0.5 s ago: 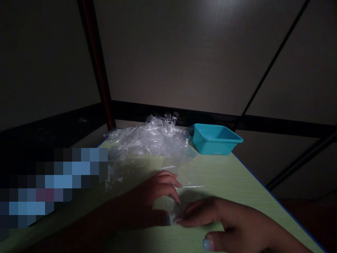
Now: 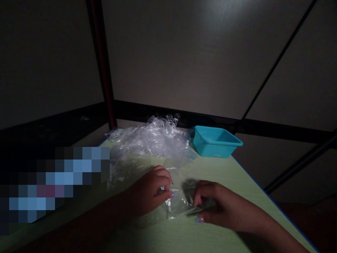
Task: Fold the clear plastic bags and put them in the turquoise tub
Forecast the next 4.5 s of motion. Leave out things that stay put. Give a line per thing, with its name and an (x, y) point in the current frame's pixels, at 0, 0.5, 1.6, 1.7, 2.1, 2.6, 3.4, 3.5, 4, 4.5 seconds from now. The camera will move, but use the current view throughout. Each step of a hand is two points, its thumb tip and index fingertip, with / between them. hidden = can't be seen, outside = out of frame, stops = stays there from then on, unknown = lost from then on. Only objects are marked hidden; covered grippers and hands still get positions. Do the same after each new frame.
clear plastic bag: (176, 204) (178, 205) (163, 199) (159, 199) (157, 199) (172, 200) (172, 198) (171, 198) (172, 195) (169, 194)
left hand: (171, 193)/(165, 198) (170, 191)/(171, 183) (170, 185)/(169, 163) (157, 167)/(153, 148) (159, 165)/(155, 142) (178, 224)/(178, 175) (176, 203)/(174, 167) (175, 201)/(173, 166) (170, 196)/(169, 165) (165, 196)/(165, 164)
right hand: (199, 221)/(196, 210) (203, 216)/(203, 216) (180, 222)/(171, 187) (180, 222)/(170, 186) (180, 219)/(171, 186) (182, 211)/(176, 180) (189, 190)/(185, 170) (190, 189)/(186, 169) (190, 184)/(186, 166) (188, 188)/(185, 166)

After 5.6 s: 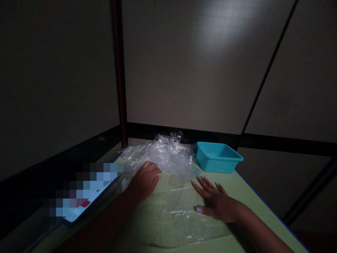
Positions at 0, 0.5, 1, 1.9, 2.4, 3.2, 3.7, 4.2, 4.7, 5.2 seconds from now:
clear plastic bag: (175, 214) (176, 213) (178, 216) (182, 217) (183, 215) (183, 214) (188, 211) stops
left hand: (160, 176)/(163, 176) (164, 203)/(160, 194) (169, 199)/(166, 190) (175, 239)/(185, 195) (173, 229)/(181, 193) (172, 219)/(176, 187) outside/(193, 206) (181, 232)/(186, 197) (180, 213)/(177, 217) (171, 206)/(175, 198)
right hand: (198, 211)/(194, 183) (200, 209)/(196, 181) (199, 204)/(196, 181) (200, 195)/(206, 193) (200, 214)/(193, 204) outside/(195, 222) outside/(197, 231) (216, 228)/(204, 220) (209, 209)/(203, 218) (211, 210)/(202, 215)

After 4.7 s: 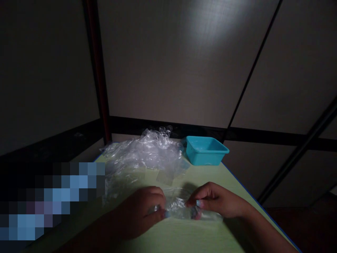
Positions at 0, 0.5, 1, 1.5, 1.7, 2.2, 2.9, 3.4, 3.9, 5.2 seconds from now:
clear plastic bag: (176, 207) (176, 207) (178, 221) (180, 212) (182, 212) (182, 213) (180, 207) (179, 206) (178, 205) (181, 206)
left hand: (167, 211)/(164, 216) (159, 204)/(163, 195) (164, 227)/(166, 217) (165, 208)/(161, 211) (166, 205)/(162, 208) (164, 201)/(163, 204) (163, 195)/(166, 189) (161, 197)/(159, 196) (173, 213)/(182, 192) (178, 251)/(190, 216)
right hand: (198, 204)/(191, 213) (199, 205)/(191, 210) (203, 226)/(188, 221) (196, 212)/(187, 199) (197, 207)/(198, 209) (199, 207)/(199, 208) (201, 201)/(198, 203) (199, 199)/(198, 202) (199, 197)/(198, 200) (208, 200)/(209, 201)

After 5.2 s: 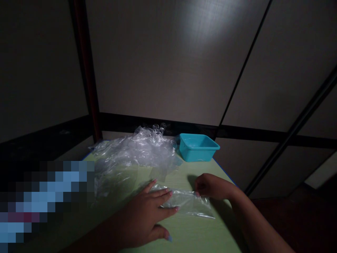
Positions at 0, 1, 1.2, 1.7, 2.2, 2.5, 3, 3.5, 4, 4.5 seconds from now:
clear plastic bag: (173, 202) (161, 196) (161, 196) (160, 199) (159, 201) (157, 201) (156, 200) (170, 203) (170, 201) (169, 204)
left hand: (168, 244)/(181, 210) (174, 239)/(180, 209) (172, 237)/(179, 206) (156, 213)/(155, 203) (149, 215)/(148, 209) (146, 228)/(139, 214) (140, 211)/(135, 203) outside/(204, 195) (206, 223)/(189, 190) (213, 244)/(188, 190)
right hand: (199, 195)/(200, 196) (173, 200)/(166, 178) (172, 200)/(166, 179) (174, 206)/(166, 183) (175, 207)/(168, 180) (175, 209)/(168, 180) (175, 208)/(168, 183) (201, 177)/(190, 162) (194, 179)/(184, 165) (190, 200)/(185, 182)

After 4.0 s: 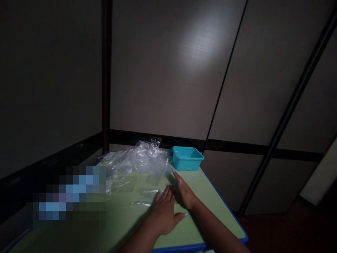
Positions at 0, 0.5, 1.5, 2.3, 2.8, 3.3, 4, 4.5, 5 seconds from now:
clear plastic bag: (161, 198) (160, 200) (159, 199) (161, 198) (162, 199) (162, 197) (159, 198) (152, 196) (151, 197)
left hand: (185, 212)/(176, 191) (188, 226)/(176, 192) (152, 212)/(149, 193) (187, 199)/(179, 187) (171, 196)/(162, 185) (154, 195)/(144, 183) (143, 184)/(146, 180) (141, 181)/(144, 182) (144, 192)/(146, 190)
right hand: (179, 181)/(173, 171) (175, 197)/(173, 184) unknown

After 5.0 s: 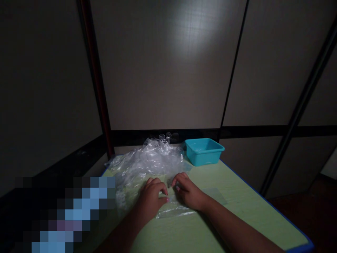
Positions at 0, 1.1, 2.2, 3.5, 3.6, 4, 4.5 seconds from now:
left hand: (165, 198)/(167, 196) (164, 193)/(166, 195) (167, 191)/(167, 191) (163, 191)/(165, 189) (164, 188)/(165, 186) (164, 192)/(166, 175) (166, 193)/(166, 175)
right hand: (181, 190)/(174, 188) (178, 190)/(172, 188) (175, 196)/(174, 196) (173, 193)/(170, 176) (172, 195)/(170, 175) (173, 188)/(169, 173) (174, 188)/(170, 173)

